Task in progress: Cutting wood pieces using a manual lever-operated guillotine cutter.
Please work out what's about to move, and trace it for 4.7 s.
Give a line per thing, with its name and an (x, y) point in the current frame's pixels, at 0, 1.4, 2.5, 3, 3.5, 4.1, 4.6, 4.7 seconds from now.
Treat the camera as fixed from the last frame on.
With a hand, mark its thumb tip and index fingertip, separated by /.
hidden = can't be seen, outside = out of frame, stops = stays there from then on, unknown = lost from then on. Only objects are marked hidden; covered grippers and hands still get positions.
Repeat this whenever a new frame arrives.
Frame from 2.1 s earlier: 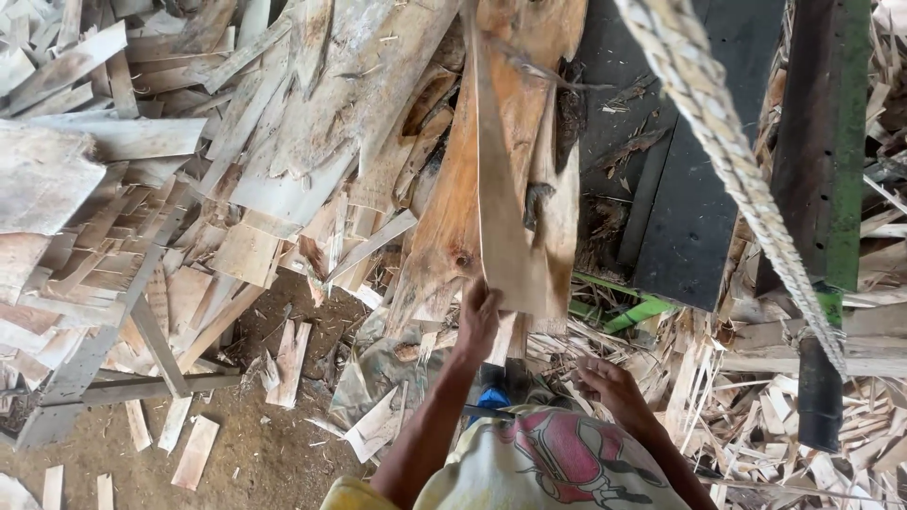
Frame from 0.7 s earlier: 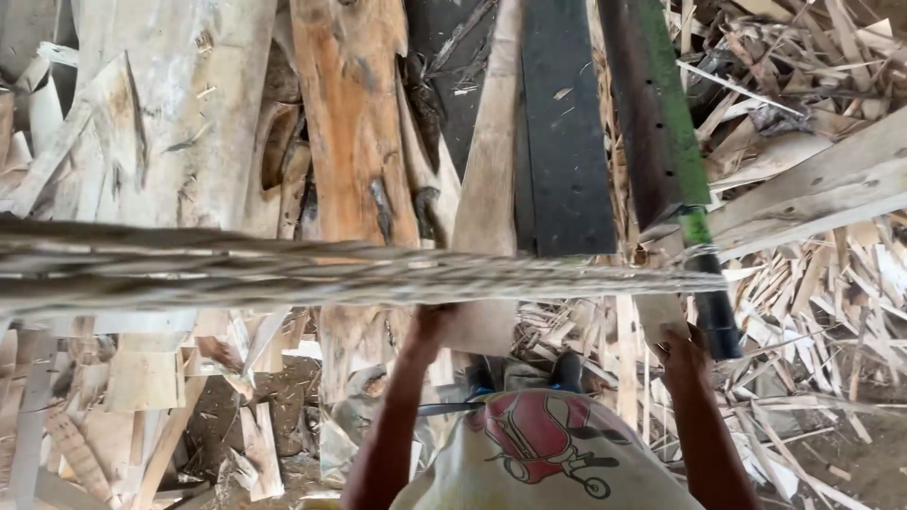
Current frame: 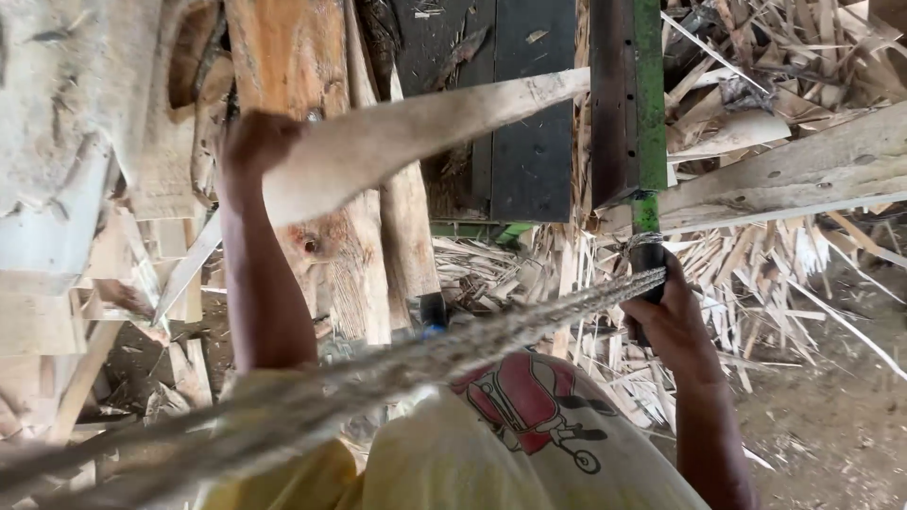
pale tapered veneer strip: (404, 133) (531, 91) (568, 95) (578, 97) (496, 90) (497, 76) (549, 87) (553, 87)
green cutter blade lever with black handle: (632, 106) (648, 96) (646, 116) (623, 130) (615, 118) (628, 105) stops
left hand: (294, 131)/(294, 143) (506, 164)/(497, 159) (551, 147)/(535, 121) (558, 158)/(547, 117) (488, 161)/(473, 127) (493, 159)/(496, 163) (544, 167)/(524, 130) (544, 164)/(527, 126)
right hand: (619, 295)/(633, 258) (636, 303)/(651, 273) (654, 292)/(660, 262) (612, 289)/(610, 285) (609, 296)/(635, 262) (610, 297)/(633, 270) (621, 298)/(639, 264) (623, 300)/(637, 266)

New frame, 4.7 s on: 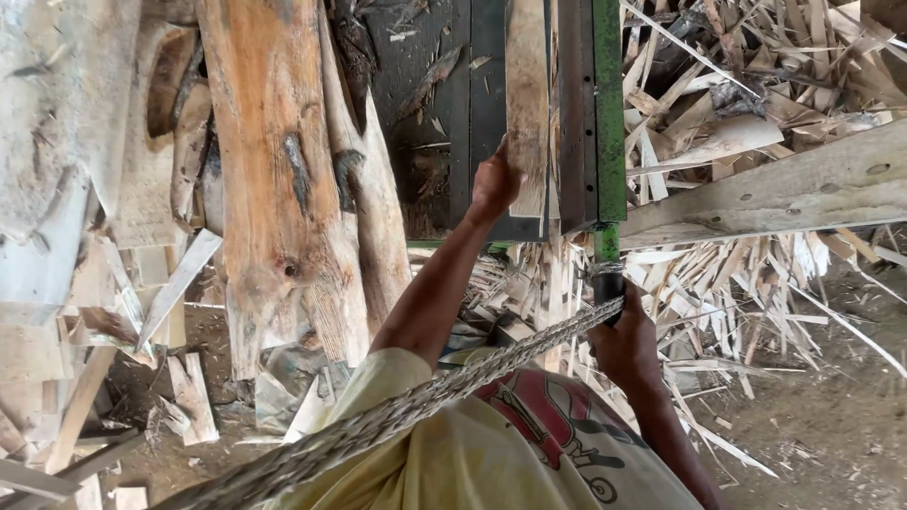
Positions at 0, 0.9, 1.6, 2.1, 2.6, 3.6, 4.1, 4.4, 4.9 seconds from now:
pale tapered veneer strip: (527, 96) (533, 105) (516, 111) (472, 146) (383, 194) hidden hidden hidden hidden
orange knotty veneer sheet: (269, 127) (269, 127) (269, 127) (269, 127) (269, 127) (206, 175) (213, 167) (200, 158) (188, 153)
green cutter blade lever with black handle: (595, 120) (589, 131) (573, 137) (561, 126) (568, 83) stops
left hand: (521, 174)/(502, 136) (513, 169)/(509, 136) (501, 180)/(490, 138) (468, 261)/(464, 236) (428, 316)/(412, 277) (335, 331)/(298, 292) (219, 306)/(182, 286) (201, 300)/(188, 289) (218, 296)/(192, 287)
right hand: (593, 320)/(609, 284) (600, 317)/(612, 294) (568, 314)/(582, 293) (546, 316)/(567, 298) (534, 313)/(532, 296) (395, 340)/(400, 335) (355, 354)/(368, 326) (351, 342)/(363, 342) (333, 336)/(336, 326)

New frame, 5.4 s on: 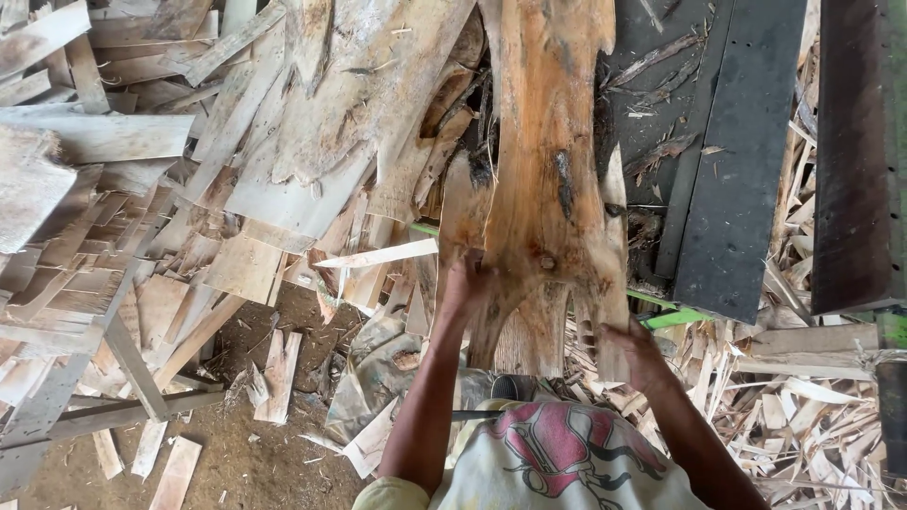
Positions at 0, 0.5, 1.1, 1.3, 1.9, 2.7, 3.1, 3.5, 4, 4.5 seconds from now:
orange knotty veneer sheet: (547, 149) (566, 162) (583, 146) (602, 164) (600, 151) (691, 186) (697, 193) (731, 202) (718, 198) (722, 204)
green cutter blade lever with black handle: (860, 177) (860, 177) (860, 177) (860, 177) (860, 177) (860, 177) (878, 210) outside (883, 215) (875, 220)
left hand: (487, 271)/(488, 258) (508, 222)/(507, 219) (488, 188)/(487, 193) (457, 179)/(451, 184) (548, 300)/(546, 293) (604, 336)/(584, 306) (616, 347)/(613, 327) (645, 358)/(638, 338) (645, 339)/(634, 309) (648, 342)/(635, 317)
right hand: (602, 328)/(608, 306) (640, 321)/(641, 304) (678, 329)/(693, 310) (706, 343)/(707, 326) (666, 344)/(669, 316) (717, 404)/(716, 394) outside/(851, 399) (894, 440)/(890, 419) (864, 433)/(875, 402) (851, 430)/(864, 411)

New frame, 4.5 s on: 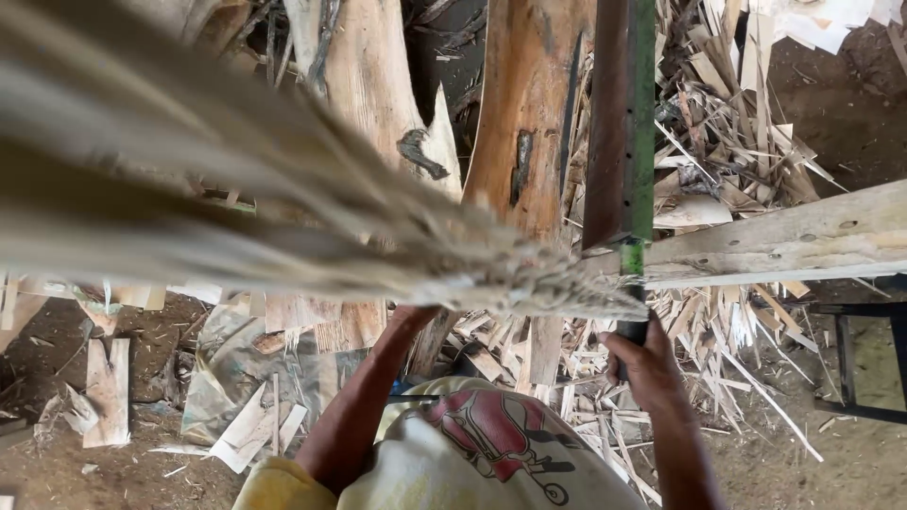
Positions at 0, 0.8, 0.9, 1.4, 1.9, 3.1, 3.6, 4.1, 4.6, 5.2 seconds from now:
orange knotty veneer sheet: (524, 130) (528, 118) (532, 111) (540, 104) (541, 87) (537, 84) (528, 85) (507, 116) (497, 145) (494, 148)
green cutter blade lever with black handle: (624, 135) (644, 105) (657, 101) (656, 116) (644, 121) (651, 131) (611, 136) (678, 148) (682, 78) (682, 78)
left hand: (460, 283)/(451, 259) (459, 267)/(462, 250) (460, 266)/(461, 247) (466, 246)/(460, 221) (481, 203)/(479, 177) (477, 159)/(477, 143) (478, 166)/(466, 149) (450, 219)/(444, 201) (543, 189)/(534, 155) (545, 185)/(534, 156)
right hand: (600, 336)/(616, 315) (625, 326)/(652, 276) (628, 319)/(646, 277) (610, 315)/(638, 283) (606, 322)/(631, 297) (610, 313)/(633, 290) (563, 315)/(590, 293) (612, 318)/(606, 313) (589, 246)/(581, 236) (594, 230)/(600, 228)

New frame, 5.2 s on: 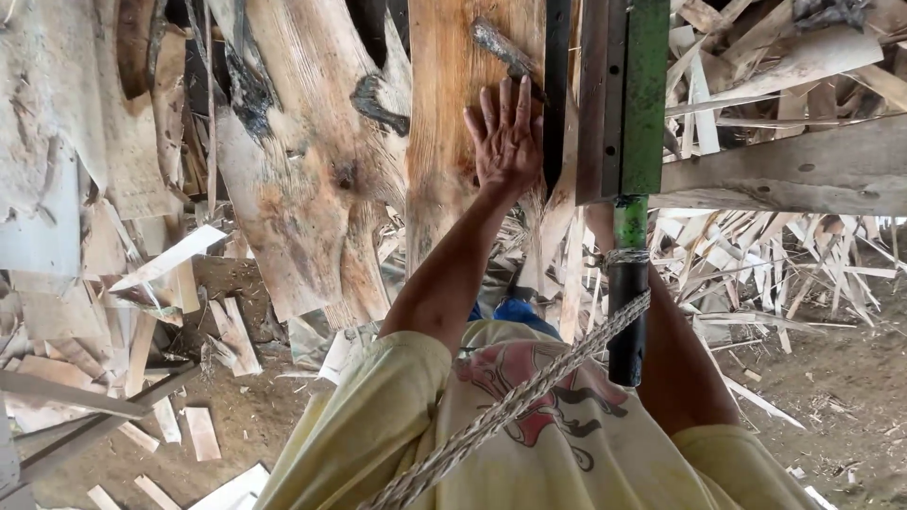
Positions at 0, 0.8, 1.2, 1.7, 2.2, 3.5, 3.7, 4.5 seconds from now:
orange knotty veneer sheet: (468, 78) (474, 32) (475, 6) outside (464, 5) (468, 59) (460, 47) (429, 54)
left hand: (540, 116)/(522, 77) (545, 107)/(515, 64) (557, 109)/(539, 55) (548, 102)/(532, 73) (524, 109)/(518, 89) (532, 247)/(539, 222) (437, 225)/(415, 197) (452, 212)/(462, 195)
right hand: (606, 169)/(616, 164) (622, 281)/(633, 257) (578, 290)/(566, 276) (560, 272)/(554, 256) (540, 266)/(537, 261) (549, 277)/(545, 273) (539, 281)/(541, 259) (475, 347)/(478, 351)

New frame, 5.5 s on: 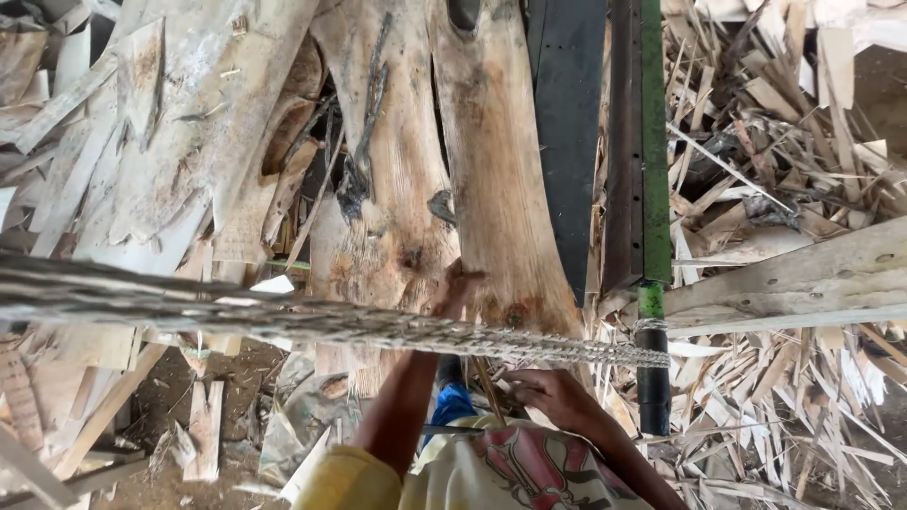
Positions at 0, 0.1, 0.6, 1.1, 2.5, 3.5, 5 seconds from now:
orange knotty veneer sheet: (499, 177) (495, 178) (529, 171) (547, 174) (550, 171) (539, 168) (552, 161)
green cutter blade lever with black handle: (642, 163) (642, 163) (641, 156) (644, 144) (613, 151) (604, 144) (619, 157)
left hand: (447, 293)/(464, 272) (477, 268)/(486, 273) (479, 258)/(484, 264) (513, 278)/(492, 242) (512, 247)/(509, 213) (505, 245)/(497, 225) (518, 213)/(512, 195)
right hand: (517, 395)/(506, 376) (547, 382)/(540, 377) (675, 374)/(641, 363) (627, 362)/(638, 331) (628, 350)/(644, 323) (629, 348)/(640, 320) (621, 350)/(633, 330)

